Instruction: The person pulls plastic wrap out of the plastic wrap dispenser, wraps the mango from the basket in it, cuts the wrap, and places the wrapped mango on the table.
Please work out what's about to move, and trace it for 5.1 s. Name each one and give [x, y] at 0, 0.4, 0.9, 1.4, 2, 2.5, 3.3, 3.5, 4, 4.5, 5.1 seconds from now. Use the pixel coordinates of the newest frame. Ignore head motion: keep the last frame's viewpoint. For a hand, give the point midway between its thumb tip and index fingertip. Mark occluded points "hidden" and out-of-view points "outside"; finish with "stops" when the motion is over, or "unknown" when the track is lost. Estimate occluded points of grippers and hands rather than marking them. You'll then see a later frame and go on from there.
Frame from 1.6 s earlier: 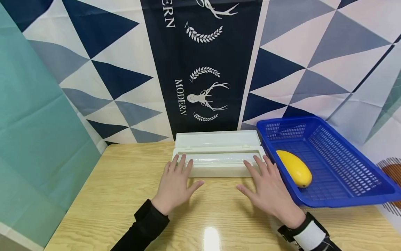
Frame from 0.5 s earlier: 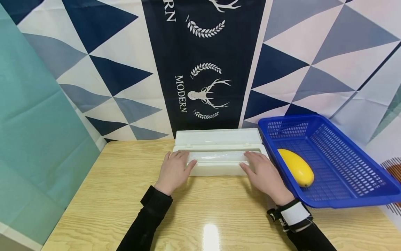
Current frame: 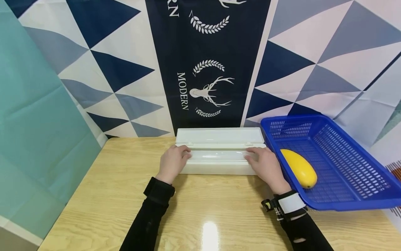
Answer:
left hand: [197, 154] [196, 153] [195, 150] [195, 150] [195, 149] [194, 147] [192, 144] [192, 144] [191, 143] stops
right hand: [253, 153] [251, 153] [252, 152] [253, 151] [254, 150] [255, 148] [256, 145] [257, 144] [258, 143] [261, 142] [263, 140]

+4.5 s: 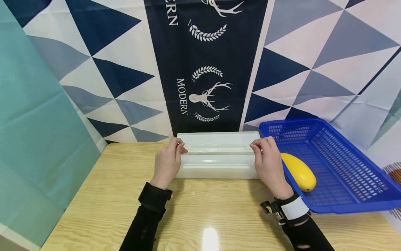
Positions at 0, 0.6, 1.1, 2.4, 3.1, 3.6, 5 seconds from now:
left hand: [190, 145] [189, 144] [189, 143] [188, 143] [189, 144] [187, 146] [184, 155]
right hand: [259, 145] [262, 144] [263, 143] [266, 143] [267, 143] [266, 147] [272, 158]

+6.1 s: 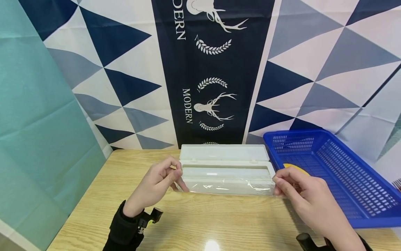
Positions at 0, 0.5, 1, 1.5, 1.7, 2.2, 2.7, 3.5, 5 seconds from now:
yellow mango: [297, 169] [297, 169] [297, 169] [297, 169] [297, 169] [297, 169] [297, 169] [297, 169] [300, 184]
clear plastic wrap: [227, 180] [229, 192] [229, 199] [228, 204] [228, 207] [228, 214] stops
left hand: [188, 174] [198, 194] [201, 208] [199, 217] [198, 226] [200, 246] [201, 246] [204, 244] [204, 244]
right hand: [282, 181] [276, 195] [272, 208] [273, 223] [271, 234] outside outside [274, 235] [297, 170]

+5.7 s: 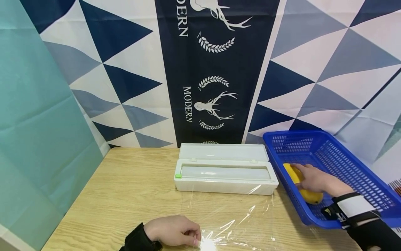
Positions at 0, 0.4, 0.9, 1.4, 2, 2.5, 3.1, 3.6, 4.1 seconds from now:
yellow mango: [305, 177] [305, 172] [286, 162] [247, 191] [232, 208] [225, 224] [226, 231] [223, 226] [224, 230]
clear plastic wrap: [229, 216] [228, 215] [228, 216] [227, 217] [228, 223] [229, 208] stops
left hand: [205, 244] [204, 244] [204, 244] [204, 246] [202, 248] [201, 249] [199, 250] outside [199, 247]

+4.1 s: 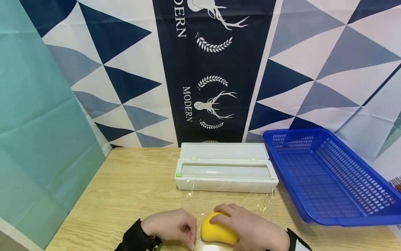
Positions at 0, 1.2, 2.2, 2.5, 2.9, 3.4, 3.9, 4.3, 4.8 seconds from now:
left hand: [199, 245] [218, 214] [218, 215] [216, 217] [212, 220] [214, 216] [218, 224] [217, 228] [220, 224]

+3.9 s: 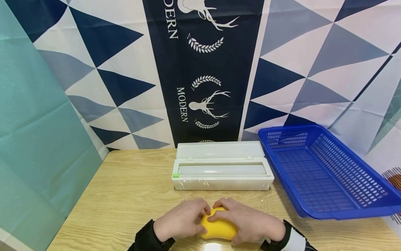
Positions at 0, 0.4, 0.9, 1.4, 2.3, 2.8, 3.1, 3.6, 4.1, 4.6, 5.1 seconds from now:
right hand: [226, 232] [226, 232] [226, 232] [229, 231] [259, 232] [277, 249] [275, 245] [275, 245] [267, 234] [251, 222] [249, 216]

